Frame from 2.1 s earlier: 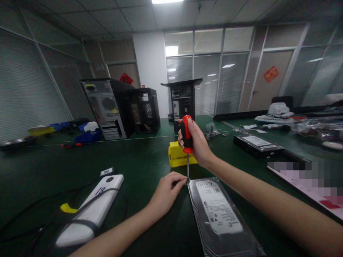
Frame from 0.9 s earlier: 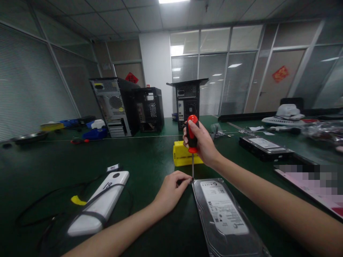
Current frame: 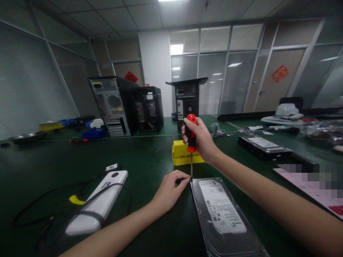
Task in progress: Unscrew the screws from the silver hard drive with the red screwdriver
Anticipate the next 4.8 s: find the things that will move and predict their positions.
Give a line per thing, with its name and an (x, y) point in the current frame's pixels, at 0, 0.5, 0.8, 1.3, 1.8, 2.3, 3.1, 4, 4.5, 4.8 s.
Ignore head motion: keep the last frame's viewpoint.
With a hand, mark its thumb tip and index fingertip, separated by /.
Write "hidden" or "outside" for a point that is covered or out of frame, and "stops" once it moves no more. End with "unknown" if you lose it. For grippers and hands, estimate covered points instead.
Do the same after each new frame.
right hand: (187, 120)/(189, 122) (183, 124)/(184, 125) (187, 123)/(188, 124) (196, 118)/(196, 122) (196, 120)/(196, 123) (195, 120)/(195, 122) (193, 121)/(193, 123) (189, 124)/(190, 120) stops

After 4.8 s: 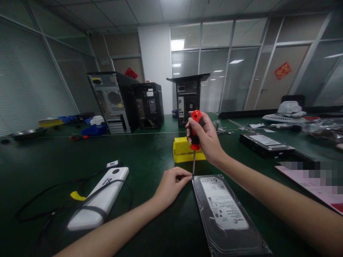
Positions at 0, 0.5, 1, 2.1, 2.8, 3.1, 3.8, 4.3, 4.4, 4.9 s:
left hand: (192, 177)/(195, 178) (191, 176)/(196, 178) (193, 177)/(195, 177) (193, 171)/(197, 168) (199, 182)/(195, 171) (199, 182)/(197, 176) stops
right hand: (191, 122)/(191, 115) (193, 122)/(191, 114) (189, 121)/(188, 114) (190, 118)/(189, 118) (186, 121)/(189, 118) (191, 113)/(184, 115) (187, 118)/(190, 116) (183, 121)/(181, 113) (186, 119)/(181, 112) (192, 112)/(187, 113)

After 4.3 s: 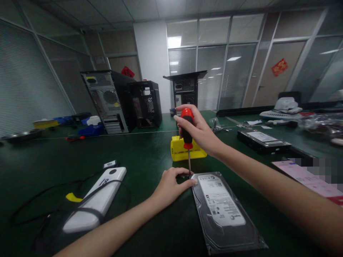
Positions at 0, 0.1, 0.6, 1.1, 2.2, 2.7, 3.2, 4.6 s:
red and black screwdriver: (188, 138) (187, 138) (190, 138) (190, 138) (193, 137) (194, 138) (189, 136) (188, 130)
silver hard drive: (222, 207) (222, 207) (222, 207) (222, 207) (222, 207) (222, 207) (218, 201) (212, 184)
left hand: (196, 181)/(193, 174) (196, 181)/(194, 175) (196, 181)/(193, 175) (197, 180)/(192, 175) (205, 202)/(184, 157) (215, 210)/(193, 178) outside/(215, 230) (218, 219)/(209, 211)
right hand: (177, 119)/(176, 111) (181, 117)/(177, 110) (187, 110)/(182, 111) (187, 108)/(180, 114) (181, 115)/(186, 117) (181, 116)/(187, 117) (176, 115)/(181, 117) (182, 117)/(179, 112)

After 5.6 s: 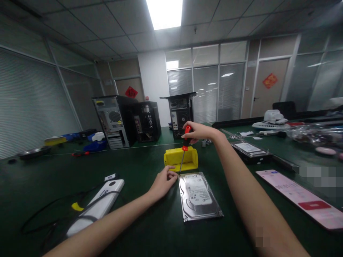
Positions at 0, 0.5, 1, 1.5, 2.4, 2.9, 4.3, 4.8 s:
red and black screwdriver: (185, 145) (183, 145) (177, 147) (179, 145) (179, 146) (178, 146) (188, 134) (185, 138)
left hand: (177, 177)/(177, 170) (177, 176)/(177, 169) (179, 176)/(178, 169) (179, 175)/(179, 165) (179, 174)/(178, 165) (175, 174)/(176, 166) (178, 177)/(179, 178) (177, 177)/(181, 179)
right hand: (182, 138)/(184, 131) (178, 137)/(180, 130) (171, 140)/(172, 132) (173, 138)/(176, 131) (173, 139)/(174, 131) (171, 133)/(174, 131) (189, 112)/(184, 114) (177, 118)/(179, 121)

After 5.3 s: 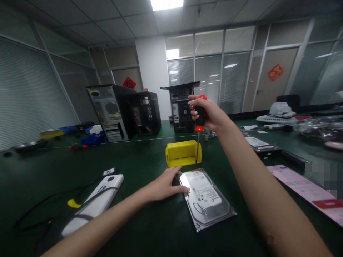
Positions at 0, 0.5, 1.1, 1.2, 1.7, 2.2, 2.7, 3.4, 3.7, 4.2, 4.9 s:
red and black screwdriver: (200, 124) (201, 120) (192, 125) (194, 125) (212, 151) (216, 154) (220, 158) stops
silver hard drive: (204, 197) (212, 211) (180, 178) stops
yellow plastic bin: (183, 153) (183, 153) (183, 153) (183, 153) (175, 144) (177, 143) (178, 144) (180, 145) stops
left hand: (190, 194)/(185, 169) (183, 228)/(203, 177) (172, 208)/(161, 167) (169, 165)/(155, 146) (175, 149)/(168, 139) (170, 147)/(169, 136) (171, 147)/(170, 136) (177, 143)/(175, 131) (179, 149)/(182, 151) (181, 156)/(183, 158) (181, 153)/(181, 155)
right hand: (190, 104)/(191, 97) (189, 99)/(187, 87) (181, 102)/(182, 98) (183, 105)/(184, 102) (195, 150)/(200, 147) (200, 154)/(200, 151) (193, 155)/(191, 156) (195, 154)/(193, 154) (191, 149)/(189, 149) (191, 153)/(189, 152) (189, 153)/(189, 154)

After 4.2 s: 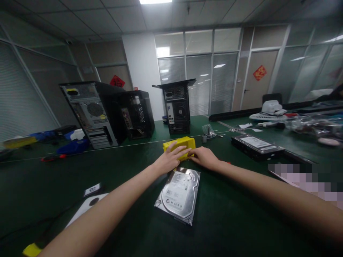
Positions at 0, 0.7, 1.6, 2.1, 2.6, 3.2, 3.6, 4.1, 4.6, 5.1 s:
left hand: (180, 163)/(183, 165) (181, 159)/(180, 161) (184, 157)/(186, 158) (188, 159)/(186, 160) (186, 156)/(186, 157) (182, 148)/(186, 142) (179, 149)/(183, 141) stops
right hand: (191, 158)/(189, 157) (189, 158)/(189, 159) (197, 162)/(195, 163) (194, 157)/(196, 160) (189, 151)/(192, 154) (189, 153)/(189, 153) (187, 163)/(185, 162) (188, 162)/(186, 162) (186, 163)/(183, 162) (185, 161)/(183, 163)

